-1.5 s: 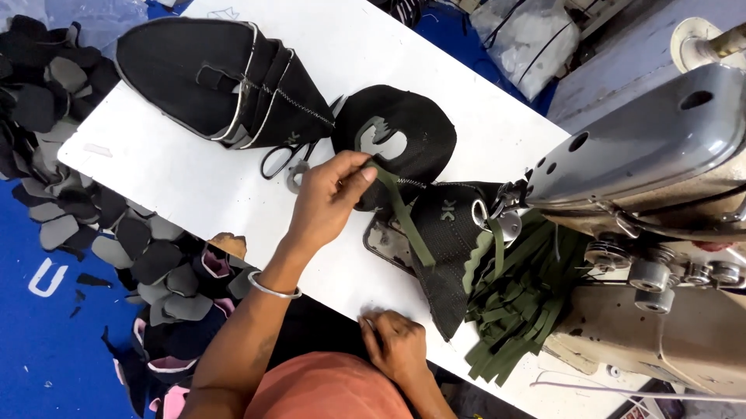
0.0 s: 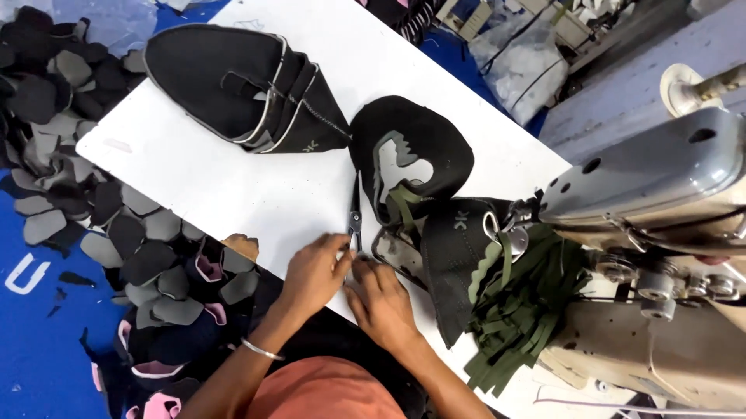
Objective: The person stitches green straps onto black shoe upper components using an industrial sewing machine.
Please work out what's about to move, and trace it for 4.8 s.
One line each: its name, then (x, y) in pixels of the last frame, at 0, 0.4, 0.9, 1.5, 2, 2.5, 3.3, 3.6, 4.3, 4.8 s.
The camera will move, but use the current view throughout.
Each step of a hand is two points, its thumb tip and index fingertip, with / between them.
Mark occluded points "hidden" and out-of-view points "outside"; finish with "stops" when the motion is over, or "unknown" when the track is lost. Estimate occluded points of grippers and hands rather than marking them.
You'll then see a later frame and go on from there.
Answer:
black shoe upper with green strap: (410, 157) (414, 156) (398, 190) (383, 195) (373, 199) (377, 212) (361, 249) (345, 255) (352, 239) (360, 241)
black-handled scissors: (354, 227) (359, 260) (396, 336) (426, 338) (412, 281) (406, 297) (402, 303) stops
left hand: (353, 253)/(348, 240) (421, 205)/(412, 176) (398, 226)/(397, 217) (378, 220)/(371, 206) (357, 229)/(356, 216) (334, 229)/(350, 199) (326, 351)/(356, 325) (331, 328)/(336, 305) (351, 211)/(331, 206) (360, 216)/(337, 216)
right hand: (350, 290)/(357, 264) (353, 276)/(379, 248) (399, 368)/(391, 360) (420, 357)/(435, 326) (407, 310)/(400, 308) (404, 320)/(411, 285) (407, 273)/(401, 260) (381, 284)/(379, 261) (425, 267)/(438, 264) (362, 294)/(356, 291)

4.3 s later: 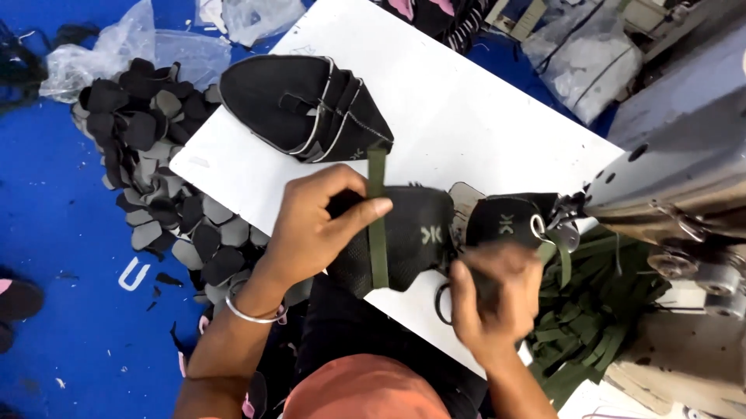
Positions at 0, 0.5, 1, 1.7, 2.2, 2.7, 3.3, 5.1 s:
black shoe upper with green strap: (394, 236) (404, 239) (410, 243) (409, 239) (411, 238) (412, 230) (475, 106) (482, 136)
black shoe upper with green scalloped trim: (508, 227) (508, 227) (508, 227) (508, 227) (508, 227) (508, 227) (508, 227) (556, 232)
left hand: (387, 205)/(371, 201) (397, 210)/(377, 211) (394, 218)/(382, 224) (394, 211)/(386, 204) (395, 214)/(388, 209) (401, 223)/(390, 187) (454, 142)/(449, 140) (545, 219)/(528, 182)
right hand: (461, 259)/(473, 255) (403, 287)/(398, 284) (410, 283)/(403, 283) (409, 279)/(403, 284) (411, 285)/(405, 283) (414, 273)/(407, 274) (466, 348)/(464, 322) unknown

